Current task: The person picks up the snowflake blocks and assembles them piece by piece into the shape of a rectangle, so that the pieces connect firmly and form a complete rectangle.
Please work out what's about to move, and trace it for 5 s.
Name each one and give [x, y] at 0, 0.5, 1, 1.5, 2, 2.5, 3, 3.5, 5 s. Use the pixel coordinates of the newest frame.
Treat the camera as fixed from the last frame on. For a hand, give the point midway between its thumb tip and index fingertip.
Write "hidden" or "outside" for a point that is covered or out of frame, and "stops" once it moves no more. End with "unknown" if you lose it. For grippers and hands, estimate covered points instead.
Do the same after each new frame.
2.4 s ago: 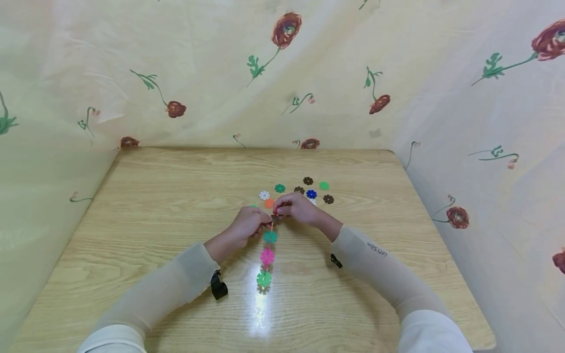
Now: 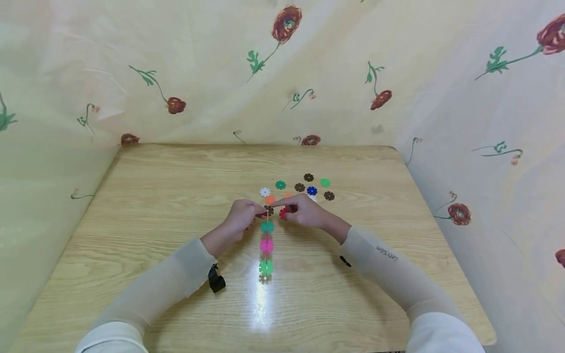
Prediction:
red snowflake block: [284, 213] [283, 213] [284, 213] [285, 214] [285, 213] [284, 214] [284, 213] [285, 213] [279, 231]
right hand: [288, 211] [287, 212] [287, 212] [288, 212] [289, 212] [289, 212] [287, 211] [289, 211] [282, 232]

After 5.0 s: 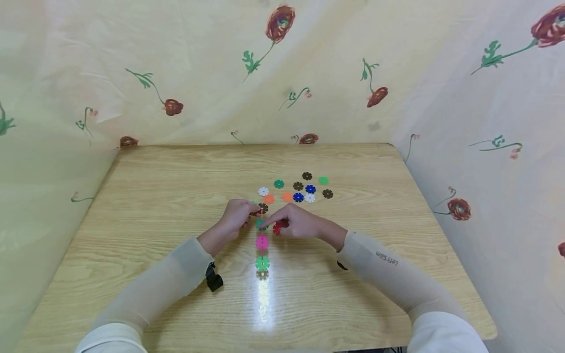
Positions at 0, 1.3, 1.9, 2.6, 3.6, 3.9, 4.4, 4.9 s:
red snowflake block: [277, 228] [276, 237] [275, 201] [276, 203] [273, 203] [270, 201] stops
orange snowflake block: [287, 197] [287, 197] hidden hidden [287, 196] [283, 198] [280, 202] [278, 206]
right hand: [280, 230] [279, 236] [284, 206] [285, 207] [297, 198] [294, 198] [289, 199] [286, 202]

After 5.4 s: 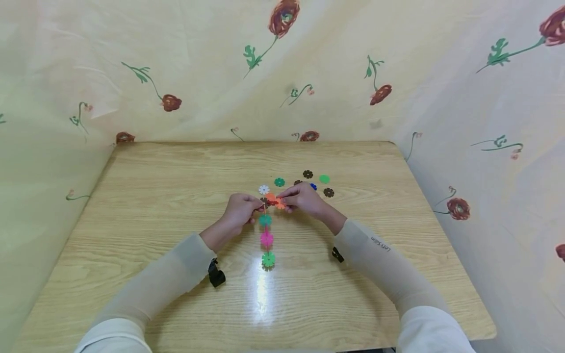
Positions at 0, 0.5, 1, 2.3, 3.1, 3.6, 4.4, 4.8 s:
chain of interlocked snowflake blocks: [267, 239] [269, 242] [268, 242] [264, 239] [261, 238] [262, 244] [264, 243] [290, 246]
left hand: [272, 204] [274, 208] [277, 205] [270, 204] [271, 203] [271, 208] [269, 211] [275, 218]
right hand: [288, 200] [290, 200] [294, 199] [297, 204] [295, 207] [295, 212] [294, 210] [291, 201]

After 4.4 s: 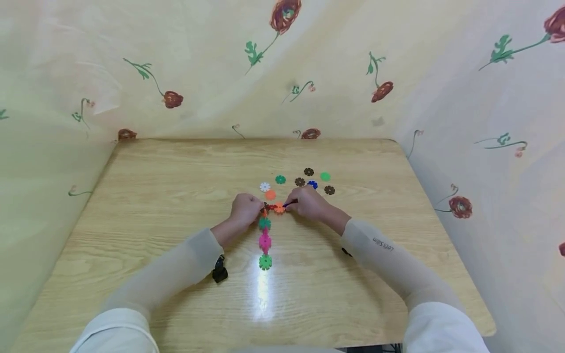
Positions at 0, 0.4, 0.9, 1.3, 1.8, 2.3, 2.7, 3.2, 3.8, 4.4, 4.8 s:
chain of interlocked snowflake blocks: [265, 240] [290, 243] [303, 245] [303, 250] [302, 248] [298, 249] [298, 250] [298, 251] [296, 253] [296, 259] [298, 254]
red snowflake block: [272, 207] [274, 210] [271, 230] [271, 231] [268, 232] [265, 232] [265, 233] [265, 233] [265, 234] [266, 232] [263, 238]
orange snowflake block: [279, 209] [278, 205] [275, 222] [275, 223] [271, 225] [269, 225] [269, 226] [269, 226] [268, 227] [270, 224] [264, 229]
blue snowflake block: [289, 204] [284, 196] [278, 210] [276, 213] [272, 214] [271, 214] [271, 216] [272, 217] [271, 218] [272, 214] [266, 220]
white snowflake block: hidden hidden [314, 193] [312, 194] [310, 194] [290, 203] [278, 207] [275, 209] [275, 210] [273, 207] [268, 213]
left hand: [270, 208] [276, 215] [278, 230] [283, 220] [281, 218] [280, 219] [280, 219] [280, 220] [278, 220] [279, 217] [277, 211]
right hand: [295, 207] [292, 198] [286, 212] [295, 200] [318, 193] [298, 203] [286, 204] [283, 206] stops

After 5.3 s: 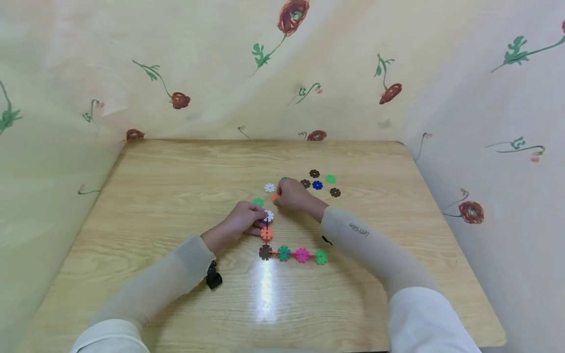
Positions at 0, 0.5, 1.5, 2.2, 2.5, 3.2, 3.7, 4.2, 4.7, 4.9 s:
orange snowflake block: [275, 197] [277, 214] [275, 216] [276, 220] stops
light green snowflake block: [259, 201] [259, 201] [259, 201] [256, 202] [272, 202] [288, 219] stops
right hand: [285, 200] [286, 216] [282, 219] [266, 205] [281, 201] [297, 216] [293, 218] [292, 218] [279, 188] [277, 190]

